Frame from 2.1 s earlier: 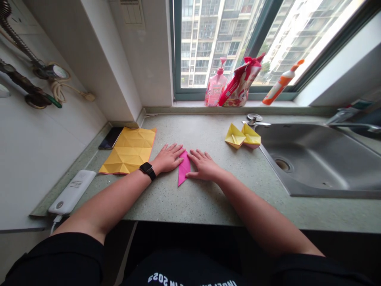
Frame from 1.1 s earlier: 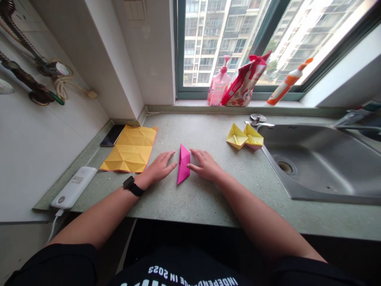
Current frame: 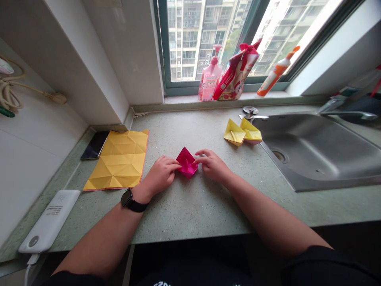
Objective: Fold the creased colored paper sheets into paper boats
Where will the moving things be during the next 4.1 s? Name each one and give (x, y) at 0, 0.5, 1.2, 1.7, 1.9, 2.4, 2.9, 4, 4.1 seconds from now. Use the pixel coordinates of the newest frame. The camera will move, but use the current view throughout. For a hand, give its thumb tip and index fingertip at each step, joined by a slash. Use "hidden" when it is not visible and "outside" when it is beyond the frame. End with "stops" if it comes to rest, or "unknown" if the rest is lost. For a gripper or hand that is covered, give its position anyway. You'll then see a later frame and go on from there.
pink paper boat: (187, 163) (187, 162) (185, 163) (188, 161) (191, 160) (197, 159) (213, 142) (256, 124) (251, 126)
left hand: (172, 172)/(184, 171) (173, 173)/(185, 171) (175, 174)/(190, 172) (178, 176)/(192, 172) (179, 176)/(195, 176) (183, 176)/(199, 175) (192, 159)/(209, 154) (222, 140)/(223, 141) (223, 141)/(224, 144)
right hand: (203, 165)/(191, 166) (202, 165)/(189, 164) (186, 162)/(188, 164) (188, 162)/(189, 163) (190, 164)/(191, 164) (199, 160)/(201, 163) (216, 142)/(218, 147) (260, 124)/(257, 129) (254, 126)/(251, 132)

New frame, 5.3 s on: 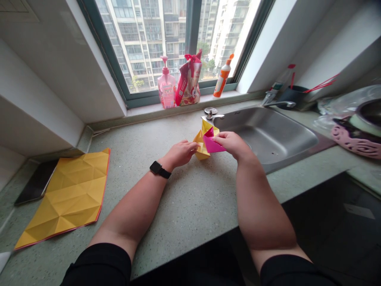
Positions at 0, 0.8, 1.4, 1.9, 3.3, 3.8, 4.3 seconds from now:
pink paper boat: (213, 142) (212, 143) (211, 144) (209, 144) (209, 144) (207, 146) (205, 144)
yellow paper boat: (201, 147) (201, 148) (201, 148) (202, 153) (204, 156) (202, 156) (200, 156)
left hand: (195, 152)/(199, 151) (194, 152)/(198, 152) (196, 152)/(199, 152) (196, 154)/(199, 154) (204, 160)/(205, 155) (204, 160)/(204, 154) (203, 164)/(198, 159)
right hand: (211, 140)/(212, 143) (209, 140)/(212, 142) (209, 141)/(211, 144) (210, 141)/(212, 144) (206, 141)/(208, 146) (203, 143)/(204, 148) (202, 141)/(204, 147)

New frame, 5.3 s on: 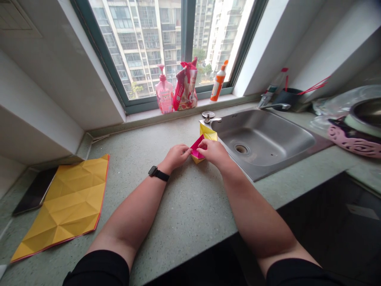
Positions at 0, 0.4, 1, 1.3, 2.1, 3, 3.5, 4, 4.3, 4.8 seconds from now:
pink paper boat: (197, 148) (198, 148) (191, 138) (194, 136) stops
yellow paper boat: (197, 157) (197, 159) (190, 147) (196, 146) stops
left hand: (192, 150)/(192, 156) (192, 151)/(194, 156) (186, 145)/(187, 140) (192, 145)/(194, 141) (193, 148)/(195, 148) (131, 143)/(131, 159) (86, 223)/(86, 215) (95, 227)/(94, 220) (94, 226)/(93, 223) (88, 224)/(89, 225)
right hand: (197, 150)/(198, 149) (199, 151)/(200, 151) (211, 136)/(209, 137) (208, 138)/(206, 139) (207, 139)/(205, 141) (184, 150)/(179, 151) (162, 171)/(161, 171) (162, 159)/(163, 159) (160, 160)/(162, 160) (161, 163)/(162, 162)

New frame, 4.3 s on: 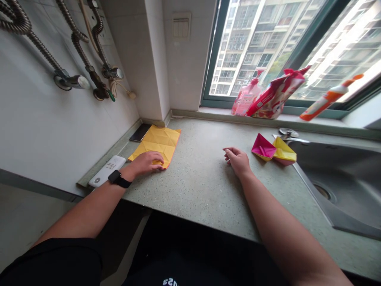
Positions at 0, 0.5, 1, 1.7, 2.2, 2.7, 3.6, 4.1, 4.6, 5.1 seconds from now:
creased yellow paper sheet: (157, 145) (158, 146) (162, 142) (216, 163) (211, 163) (212, 163) (211, 167) stops
left hand: (164, 168)/(163, 166) (162, 165)/(162, 166) (158, 135)/(156, 136) (240, 188)/(239, 185) (218, 202)/(231, 196) (219, 213)/(232, 202) (217, 213)/(232, 201) (215, 213)/(231, 200) (213, 155)/(215, 145) (216, 180)/(223, 170)
right hand: (224, 150)/(222, 151) (223, 152)/(221, 153) (223, 152)/(220, 154) (229, 154)/(231, 146) (228, 157)/(230, 147) (202, 167)/(196, 159) (215, 141)/(217, 133) (216, 156)/(211, 149) (221, 153)/(213, 147) (223, 154)/(214, 146)

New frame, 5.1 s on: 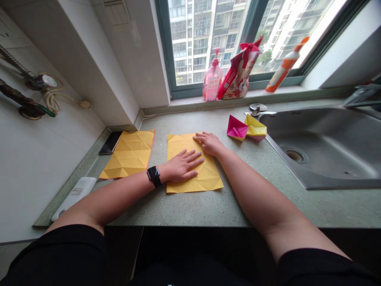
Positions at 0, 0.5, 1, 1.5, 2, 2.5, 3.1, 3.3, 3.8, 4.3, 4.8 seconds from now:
creased yellow paper sheet: (191, 163) (191, 163) (191, 163) (189, 160) (182, 150) (187, 153) (186, 148) (186, 148) (186, 150) stops
left hand: (197, 174)/(203, 161) (195, 211)/(210, 192) (172, 189)/(184, 185) (169, 180)/(168, 184) (162, 155)/(163, 155) (171, 173)/(169, 160) (164, 163)/(169, 162) (164, 162)/(168, 162) (165, 157)/(163, 150) (163, 159)/(165, 152) (184, 163)/(183, 152)
right hand: (202, 144)/(192, 138) (203, 143)/(193, 138) (202, 144)/(194, 140) (201, 143)/(195, 140) (215, 128)/(201, 124) (213, 162)/(203, 161) (211, 161)/(206, 162) (211, 160)/(208, 162) (207, 153)/(206, 149) (207, 156)/(204, 144) (199, 150)/(197, 145)

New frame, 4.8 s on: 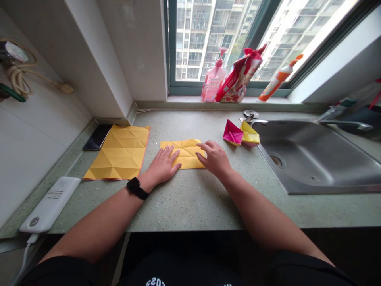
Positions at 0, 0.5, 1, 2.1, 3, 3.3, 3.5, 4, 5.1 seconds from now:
left hand: (179, 165)/(179, 152) (179, 165)/(181, 153) (184, 156)/(185, 146) (171, 153)/(167, 143) (162, 159)/(162, 150) (166, 155)/(165, 142) (189, 171)/(191, 158) (185, 171)/(189, 167) (182, 169)/(189, 164)
right hand: (196, 153)/(194, 147) (184, 158)/(187, 145) (185, 157)/(187, 145) (194, 152)/(193, 142) (200, 149)/(199, 141) (200, 149)/(199, 141) (202, 150)/(200, 142) (202, 152)/(197, 144) (204, 153)/(202, 151)

